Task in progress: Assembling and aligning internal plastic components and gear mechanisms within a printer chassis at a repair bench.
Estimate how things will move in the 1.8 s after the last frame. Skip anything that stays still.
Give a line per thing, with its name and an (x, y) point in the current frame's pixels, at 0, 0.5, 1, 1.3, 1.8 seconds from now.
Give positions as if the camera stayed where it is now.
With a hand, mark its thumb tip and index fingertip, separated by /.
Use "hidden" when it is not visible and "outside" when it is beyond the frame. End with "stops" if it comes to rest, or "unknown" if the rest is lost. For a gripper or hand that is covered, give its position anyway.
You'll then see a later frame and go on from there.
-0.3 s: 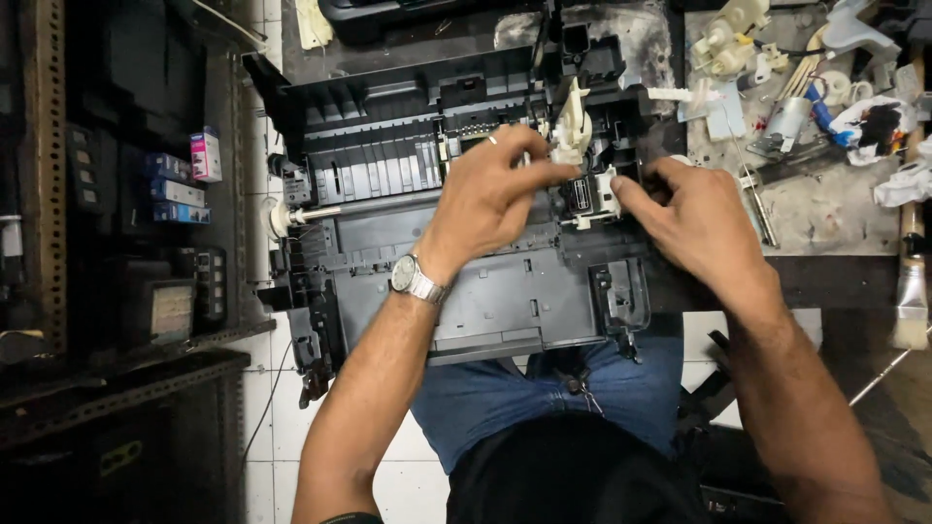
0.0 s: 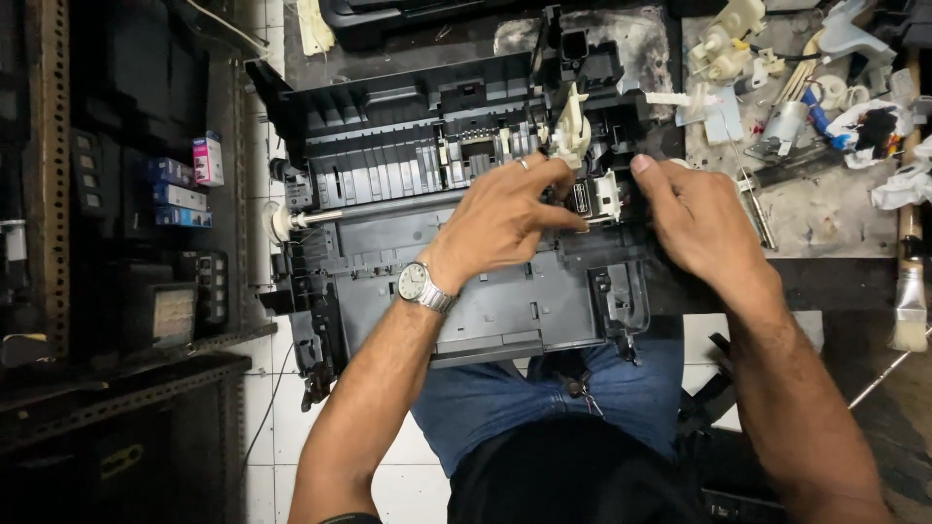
left hand: (534, 214)/(585, 227) (497, 154)/(547, 160) (530, 207)/(559, 234) (494, 162)/(548, 176) (527, 208)/(581, 233)
right hand: (641, 161)/(663, 222) (628, 192)/(638, 200) (620, 183)/(633, 209) (614, 202)/(635, 200) (651, 156)/(643, 213)

